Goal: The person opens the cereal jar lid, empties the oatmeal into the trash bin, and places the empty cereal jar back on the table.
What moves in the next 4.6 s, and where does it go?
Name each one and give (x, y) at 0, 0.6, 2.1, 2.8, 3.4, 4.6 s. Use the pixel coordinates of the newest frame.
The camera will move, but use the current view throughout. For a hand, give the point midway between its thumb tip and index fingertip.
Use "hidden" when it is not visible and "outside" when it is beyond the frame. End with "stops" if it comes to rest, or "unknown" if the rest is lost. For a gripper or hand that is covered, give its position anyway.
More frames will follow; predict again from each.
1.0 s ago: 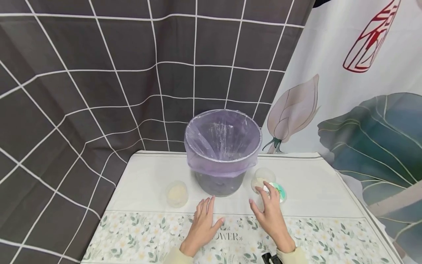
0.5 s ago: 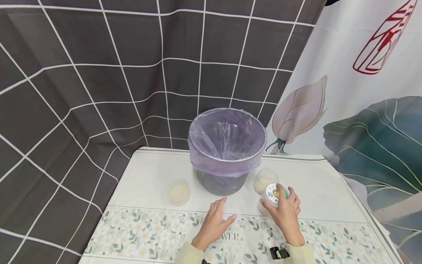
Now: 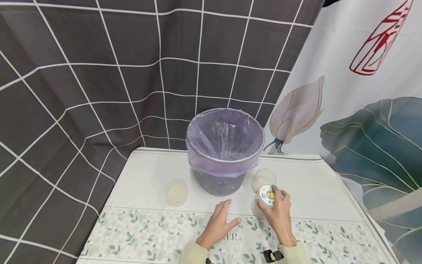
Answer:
clear plastic oatmeal jar: (262, 205) (240, 205) (224, 202) (224, 202) (222, 205) (219, 205)
round white and green jar lid: (269, 195) (253, 196) (237, 193) (236, 194) (234, 195) (233, 196)
left hand: (238, 210) (238, 209) (226, 201) (227, 203) (227, 204) (225, 206)
right hand: (269, 194) (253, 195) (232, 184) (231, 188) (228, 189) (227, 191)

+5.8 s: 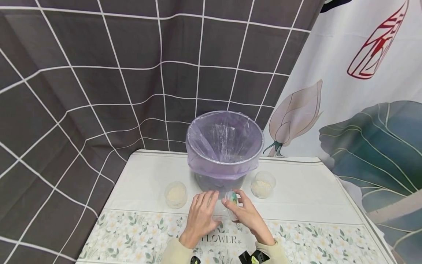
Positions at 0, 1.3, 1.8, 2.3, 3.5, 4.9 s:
right hand: (231, 196) (224, 207) (231, 196) (234, 195) (229, 205) (233, 198)

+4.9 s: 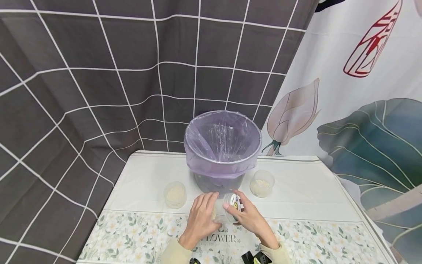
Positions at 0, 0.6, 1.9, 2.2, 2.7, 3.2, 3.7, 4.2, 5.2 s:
clear plastic oatmeal jar: (219, 209) (219, 209) (216, 214) (216, 215) (215, 215) (214, 213) (214, 210) (213, 210) (211, 205)
round white and green jar lid: (234, 204) (234, 206) (231, 213) (231, 214) (232, 214) (235, 213) (240, 213) (245, 216) (253, 215)
left hand: (222, 208) (223, 211) (221, 215) (221, 216) (220, 216) (218, 215) (216, 214) (214, 213) (213, 207)
right hand: (232, 197) (229, 203) (225, 214) (226, 218) (226, 219) (229, 216) (236, 213) (242, 217) (252, 215)

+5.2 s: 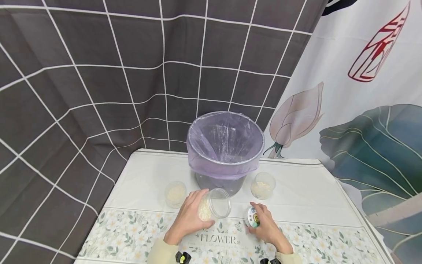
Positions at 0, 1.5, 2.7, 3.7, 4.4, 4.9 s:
clear plastic oatmeal jar: (212, 206) (214, 205) (211, 202) (211, 200) (210, 197) (211, 196)
round white and green jar lid: (254, 217) (261, 221) (262, 220) stops
left hand: (214, 208) (215, 206) (212, 203) (211, 201) (211, 199) (210, 196)
right hand: (252, 217) (259, 222) (261, 214) (265, 200) (269, 189) (269, 184)

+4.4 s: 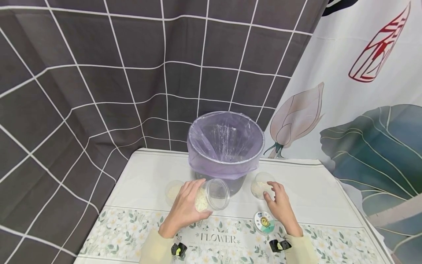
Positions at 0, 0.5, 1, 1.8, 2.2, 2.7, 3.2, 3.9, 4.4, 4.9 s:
clear plastic oatmeal jar: (210, 197) (211, 195) (208, 192) (207, 188) (204, 185) (202, 183) (204, 181) (204, 177) (204, 176) (203, 171)
left hand: (211, 198) (210, 196) (209, 193) (207, 189) (204, 186) (201, 184) (203, 182) (202, 177) (202, 176) (201, 172)
right hand: (269, 189) (269, 183) (269, 177) (269, 159) (268, 148) (269, 139) (265, 132) (261, 127) (262, 134) (263, 136)

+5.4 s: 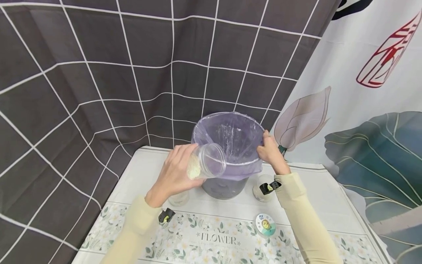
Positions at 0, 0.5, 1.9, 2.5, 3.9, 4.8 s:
clear plastic oatmeal jar: (206, 162) (209, 155) (211, 143) (211, 141) (215, 138) (216, 141)
left hand: (203, 163) (207, 156) (205, 141) (207, 139) (211, 128) (213, 131)

